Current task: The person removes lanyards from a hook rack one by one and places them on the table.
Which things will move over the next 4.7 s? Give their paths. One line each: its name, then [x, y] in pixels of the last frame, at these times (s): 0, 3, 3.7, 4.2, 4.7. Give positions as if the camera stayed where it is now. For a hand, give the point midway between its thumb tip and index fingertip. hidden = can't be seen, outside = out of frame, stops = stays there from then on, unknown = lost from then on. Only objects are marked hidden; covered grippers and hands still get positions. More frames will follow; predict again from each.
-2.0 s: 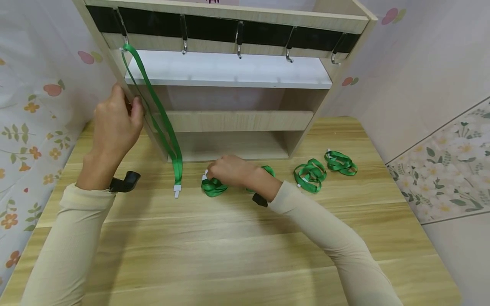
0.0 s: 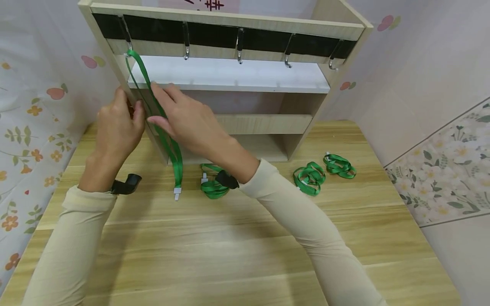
green lanyard with white clip: [162, 128] [196, 197] [184, 224] [192, 232] [192, 225]
right hand: [151, 101] [158, 173] [159, 217] [203, 217] [207, 195]

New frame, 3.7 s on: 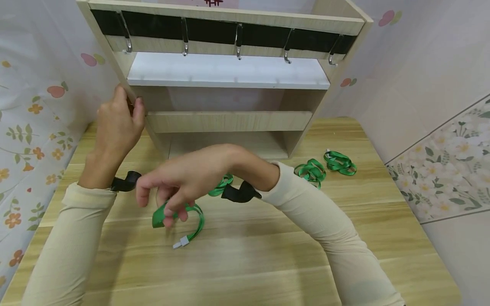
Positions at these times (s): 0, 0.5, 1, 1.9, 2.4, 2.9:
green lanyard with white clip: [184, 221] [192, 229] [192, 222] [186, 219] [184, 226] [184, 230]
right hand: [158, 214] [203, 213] [207, 192] [187, 187] [189, 211] [188, 222]

